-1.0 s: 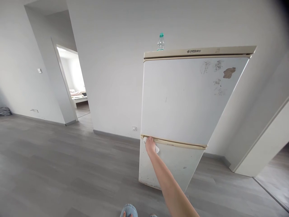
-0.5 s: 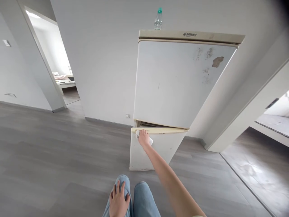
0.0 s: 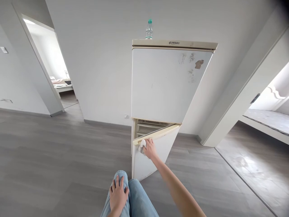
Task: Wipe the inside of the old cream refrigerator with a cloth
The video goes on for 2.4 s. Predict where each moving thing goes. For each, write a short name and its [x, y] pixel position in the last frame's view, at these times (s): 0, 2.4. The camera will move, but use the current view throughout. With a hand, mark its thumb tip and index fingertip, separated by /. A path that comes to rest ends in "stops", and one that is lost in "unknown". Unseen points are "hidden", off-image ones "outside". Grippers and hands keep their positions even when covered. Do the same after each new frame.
white cleaning cloth: [143, 146] [219, 173]
lower refrigerator door: [155, 151] [198, 180]
right hand: [145, 146]/[143, 141] [247, 175]/[229, 166]

